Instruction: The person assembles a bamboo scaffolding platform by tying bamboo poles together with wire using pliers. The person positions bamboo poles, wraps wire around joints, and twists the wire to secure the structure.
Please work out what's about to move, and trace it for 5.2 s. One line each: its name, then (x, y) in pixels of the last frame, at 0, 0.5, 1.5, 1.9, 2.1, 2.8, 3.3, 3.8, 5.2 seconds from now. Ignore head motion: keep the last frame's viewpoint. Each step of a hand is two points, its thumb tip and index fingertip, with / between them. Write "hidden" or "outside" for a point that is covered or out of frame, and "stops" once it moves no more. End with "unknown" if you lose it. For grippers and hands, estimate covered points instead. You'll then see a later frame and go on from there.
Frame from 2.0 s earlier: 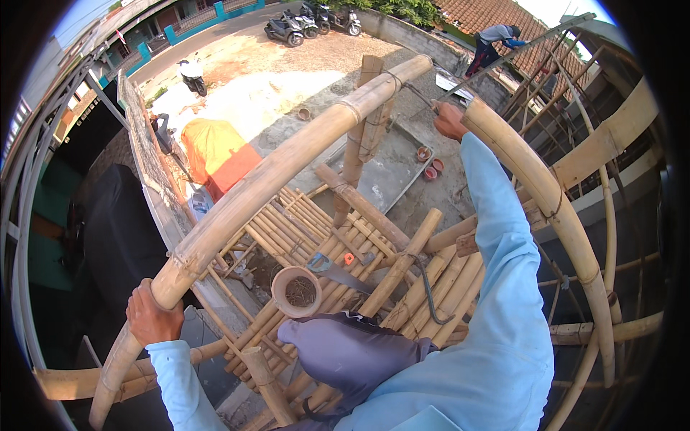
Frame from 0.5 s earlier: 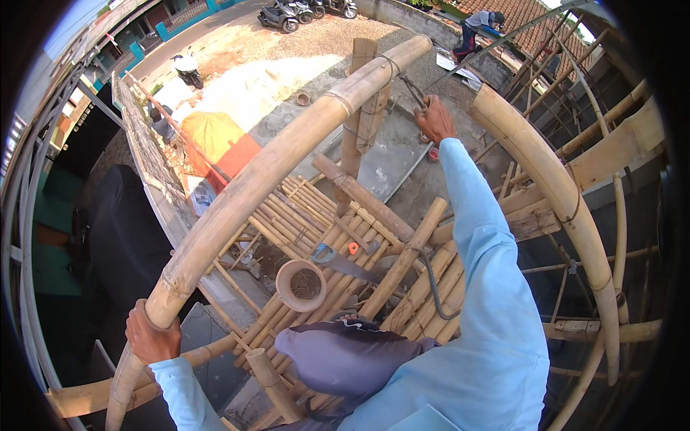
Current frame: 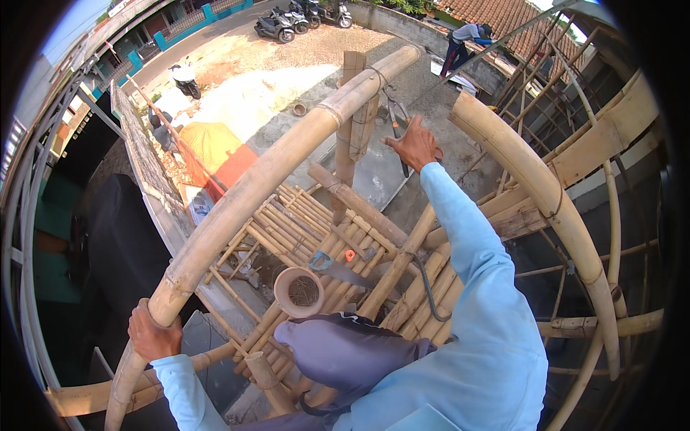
metal pliers: (398, 125) (416, 126) (413, 127) (407, 119) (412, 118) (404, 98) (399, 101) stops
left hand: (167, 315)/(146, 300) (179, 291)/(157, 279) (167, 314)/(145, 297) stops
right hand: (386, 140)/(411, 124) (401, 128)/(409, 123) (408, 129)/(411, 132) (403, 120)/(405, 122) (405, 116)/(408, 118) (411, 115)/(409, 108) (396, 117)/(405, 111) (399, 112)/(412, 111) (399, 123)/(407, 121)

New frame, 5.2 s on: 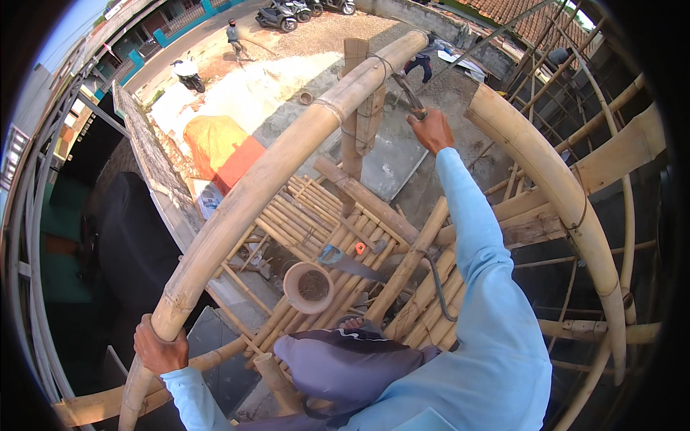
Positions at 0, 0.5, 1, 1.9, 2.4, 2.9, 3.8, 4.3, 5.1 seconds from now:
metal pliers: (410, 96) (402, 96) (396, 98) (394, 109) (359, 48) (414, 124) (407, 27) (355, 179) (423, 311)
piece of tie wire: (385, 66) (385, 67) (378, 68) (385, 71) (380, 65) (380, 65) (363, 33) (329, 211) (470, 288)
left hand: (172, 326)/(148, 312) (170, 328)/(146, 318) (170, 330)/(148, 317) (177, 330)/(149, 322) (287, 72)/(270, 80) (340, 67)/(334, 63) (322, 61)/(315, 55) (246, 161)/(243, 150) (216, 258)/(217, 226)
right hand: (408, 116)/(417, 114) (385, 108)/(389, 105) (393, 118)/(398, 117) (383, 108)/(384, 108) (361, 66)/(361, 64) (402, 111)/(407, 112) (390, 28)/(393, 26) (337, 223)/(335, 207) (441, 318)/(441, 312)

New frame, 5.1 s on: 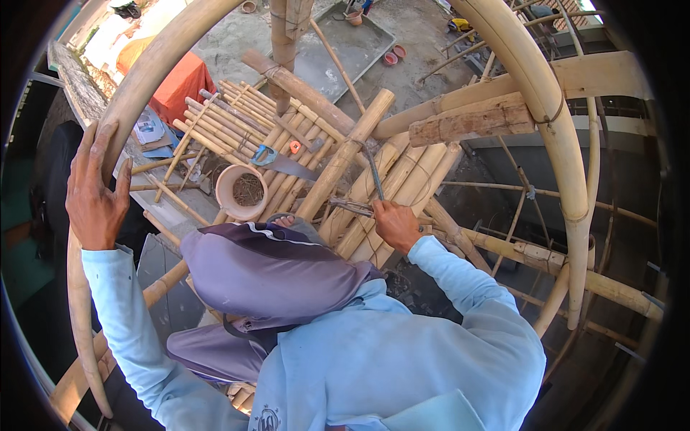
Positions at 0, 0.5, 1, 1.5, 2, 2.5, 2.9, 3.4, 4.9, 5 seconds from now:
metal pliers: (358, 207) (356, 231) (414, 174) (410, 180) (405, 186) hidden hidden hidden hidden hidden
left hand: (117, 162)/(111, 122) (115, 161)/(107, 125) (98, 213)/(79, 201) (136, 356)/(130, 356) (150, 352)/(149, 351) (193, 351)/(189, 355) (212, 377)/(209, 378) (216, 390)/(214, 390) outside outside
right hand: (379, 216)/(379, 209) (365, 242)/(368, 234) (408, 192)/(418, 188) (399, 177)/(408, 179) (421, 168)/(412, 166) (294, 140)/(294, 124) (134, 251)/(127, 249) (85, 288)/(74, 285) unknown

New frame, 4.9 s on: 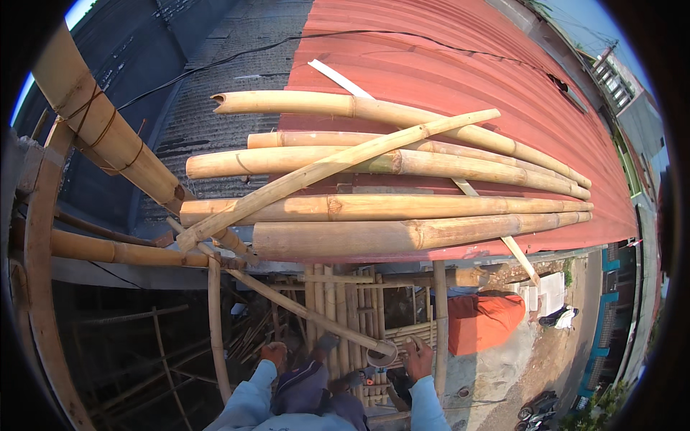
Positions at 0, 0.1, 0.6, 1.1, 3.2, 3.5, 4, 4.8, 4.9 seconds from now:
wooden-handled hammer: (347, 185) (347, 185) (347, 185) (347, 185) (347, 185) (347, 185) (347, 185) (399, 185) (413, 189)
left hand: (283, 347)/(284, 347) (278, 345)/(278, 344) (293, 354)/(294, 353) (288, 381)/(286, 381) (90, 223)/(78, 237) (87, 220)/(78, 237) (82, 223)/(74, 238) (85, 222)/(80, 249) (86, 219)/(77, 244)
right hand: (409, 342)/(410, 338) (448, 284)/(443, 276) (411, 194)/(408, 188) (423, 196)/(421, 193) (425, 197)/(425, 192) (426, 198)/(424, 192) (426, 195)/(423, 189) (435, 181)/(458, 177) (453, 187)/(475, 180)

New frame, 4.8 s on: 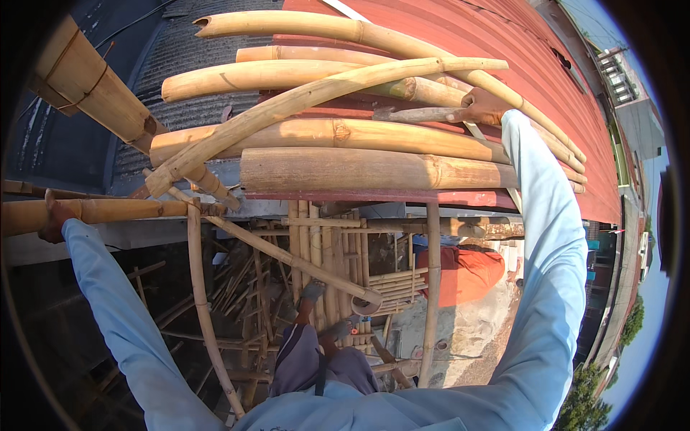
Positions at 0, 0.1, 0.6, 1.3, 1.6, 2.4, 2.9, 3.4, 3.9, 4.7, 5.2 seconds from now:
wooden-handled hammer: (423, 114) (438, 118) (411, 312) (384, 392) (374, 378) (394, 391) (384, 389) (395, 401) (388, 397) (400, 405) (394, 401)
left hand: (50, 187)/(48, 220) (52, 183)/(46, 215) (86, 150)/(64, 160) (414, 314)/(408, 304) (430, 302)/(416, 294) (441, 308)/(443, 304) (443, 305)/(444, 299) stops
right hand: (450, 121)/(475, 120) (470, 130)/(493, 127) (546, 233)/(547, 219) (379, 390)/(375, 391) (376, 375)/(372, 374) (393, 382)/(391, 383) (382, 380)/(380, 380) (392, 393)/(391, 394) (388, 389)/(387, 389) (391, 396)/(390, 397) (390, 391)/(389, 391)

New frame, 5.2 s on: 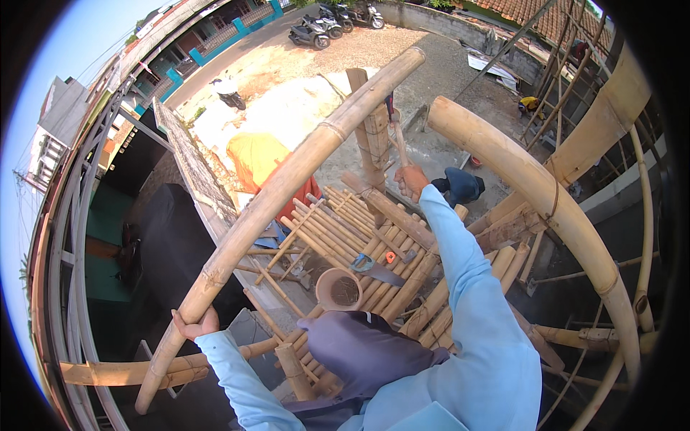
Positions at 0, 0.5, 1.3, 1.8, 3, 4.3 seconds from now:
wooden-handled hammer: (401, 145) (406, 161) (394, 148) (393, 147) (317, 262) (161, 333)
right hand: (392, 174)/(394, 176) (398, 177)/(398, 180) (391, 172)/(392, 171) (394, 164)/(396, 164) (346, 283)/(342, 273) (190, 306)/(184, 307)

